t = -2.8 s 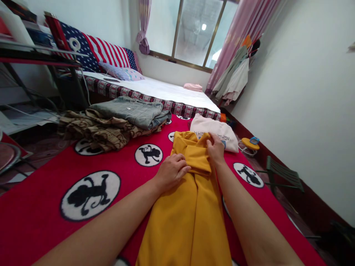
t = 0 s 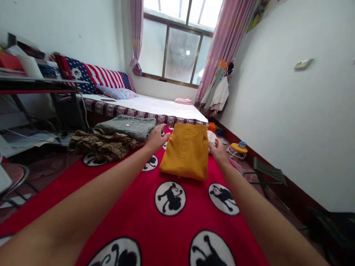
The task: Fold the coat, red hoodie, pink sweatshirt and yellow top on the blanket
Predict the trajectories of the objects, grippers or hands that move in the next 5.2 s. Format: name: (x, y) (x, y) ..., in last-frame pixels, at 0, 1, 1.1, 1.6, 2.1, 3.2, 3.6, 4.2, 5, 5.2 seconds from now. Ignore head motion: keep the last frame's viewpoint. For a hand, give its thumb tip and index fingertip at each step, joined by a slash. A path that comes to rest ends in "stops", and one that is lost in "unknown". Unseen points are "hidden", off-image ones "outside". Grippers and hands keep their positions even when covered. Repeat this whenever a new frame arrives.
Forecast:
yellow top: (186, 151) (183, 157) (183, 158) (183, 162) (182, 162) (181, 160) (174, 188) (170, 194) (171, 196) (169, 193)
left hand: (171, 136)/(169, 129) (167, 161)/(169, 156) (167, 163)/(171, 159) (177, 166)/(178, 156) (182, 174)/(177, 159) (168, 178)/(178, 170) (163, 201)/(163, 191) (160, 163)/(160, 158) (167, 177)/(169, 171) (156, 162)/(154, 156)
right hand: (206, 142)/(209, 138) (189, 153)/(190, 147) (187, 150)/(188, 144) (173, 151)/(174, 146) (179, 149)/(179, 144) (197, 180)/(190, 165) (198, 191)/(188, 182) (187, 171)/(186, 170) (182, 168)/(188, 154) (179, 174)/(182, 159)

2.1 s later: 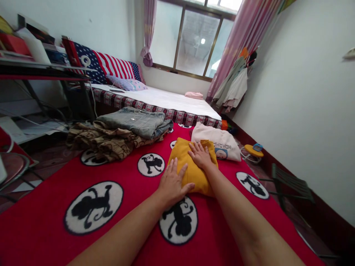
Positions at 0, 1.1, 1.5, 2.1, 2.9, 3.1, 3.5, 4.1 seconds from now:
yellow top: (192, 168) (193, 169) (186, 211) (178, 210) (180, 217) (178, 214) (180, 203) (182, 202)
left hand: (194, 185)/(187, 164) (176, 190)/(189, 180) (169, 228)/(170, 212) (168, 169)/(167, 163) (176, 193)/(180, 188) (163, 172)/(161, 165) (164, 163)/(159, 147) (178, 176)/(176, 164)
right hand: (190, 151)/(190, 144) (212, 195)/(205, 175) (218, 221)/(204, 204) (201, 183)/(199, 182) (196, 180)/(203, 161) (191, 188)/(195, 167) (207, 173)/(209, 171) (200, 174)/(201, 161)

